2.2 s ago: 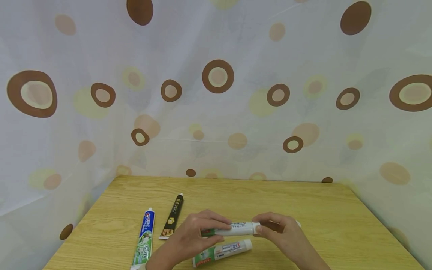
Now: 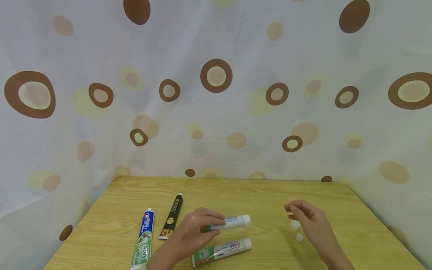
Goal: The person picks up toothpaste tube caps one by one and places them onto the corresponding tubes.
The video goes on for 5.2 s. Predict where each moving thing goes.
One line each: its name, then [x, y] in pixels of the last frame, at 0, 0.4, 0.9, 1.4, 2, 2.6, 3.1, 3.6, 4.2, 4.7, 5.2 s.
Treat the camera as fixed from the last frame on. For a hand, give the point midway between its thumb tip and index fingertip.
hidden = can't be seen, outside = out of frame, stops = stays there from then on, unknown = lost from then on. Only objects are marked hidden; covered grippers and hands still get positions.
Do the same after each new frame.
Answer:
white and green toothpaste tube: [221, 224] [216, 226] [211, 227] [210, 231] [210, 237] stops
white cap of green toothpaste: [246, 220] [240, 219] [234, 219] [233, 223] stops
black toothpaste tube: [172, 218] [172, 218] [172, 218] [172, 218] [172, 218] [172, 218] [172, 218] [173, 212] [176, 213] [179, 214] [185, 209]
small white toothpaste cap: [295, 224] [295, 224] [295, 224] [296, 222] [292, 223] [293, 222] [290, 215] [285, 214] stops
left hand: [228, 226] [223, 225] [221, 225] [221, 231] [219, 235] [206, 218] [191, 214] [185, 216] [188, 222] [189, 219] [196, 216]
right hand: [288, 201] [292, 208] [295, 215] [295, 219] [292, 219] [293, 217] [289, 211] [285, 210] stops

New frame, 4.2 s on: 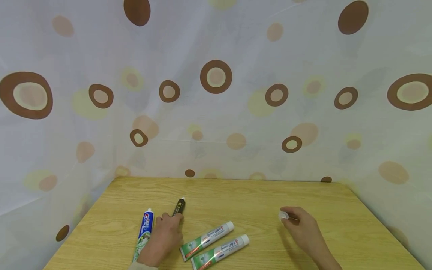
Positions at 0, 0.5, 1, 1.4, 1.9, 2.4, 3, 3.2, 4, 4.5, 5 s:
black toothpaste tube: [175, 217] [177, 218] [184, 214] [188, 211] [192, 206] [197, 208] [201, 212] [201, 213] [205, 218] [208, 219] [210, 222]
left hand: [187, 222] [189, 220] [195, 217] [198, 213] [201, 204] [205, 204] [212, 208] [213, 209] [217, 214] [219, 216] [221, 218]
right hand: [283, 211] [283, 211] [282, 212] [282, 211] [281, 211] [281, 211] [281, 211] [281, 211] [279, 211] [277, 208] [274, 207]

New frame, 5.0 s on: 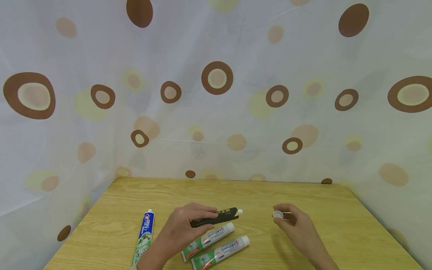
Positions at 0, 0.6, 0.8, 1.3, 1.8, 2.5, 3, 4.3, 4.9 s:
black toothpaste tube: [212, 218] [216, 222] [218, 223] [220, 224] [222, 226] [223, 227] hidden [224, 228] [224, 228]
small white toothpaste cap: [277, 215] [272, 218] [271, 218] [263, 221] [256, 222] [254, 224] stops
left hand: [222, 219] [225, 222] [226, 223] [228, 225] [230, 226] [231, 228] unknown
right hand: [275, 208] [271, 213] [270, 214] [262, 216] [258, 216] stops

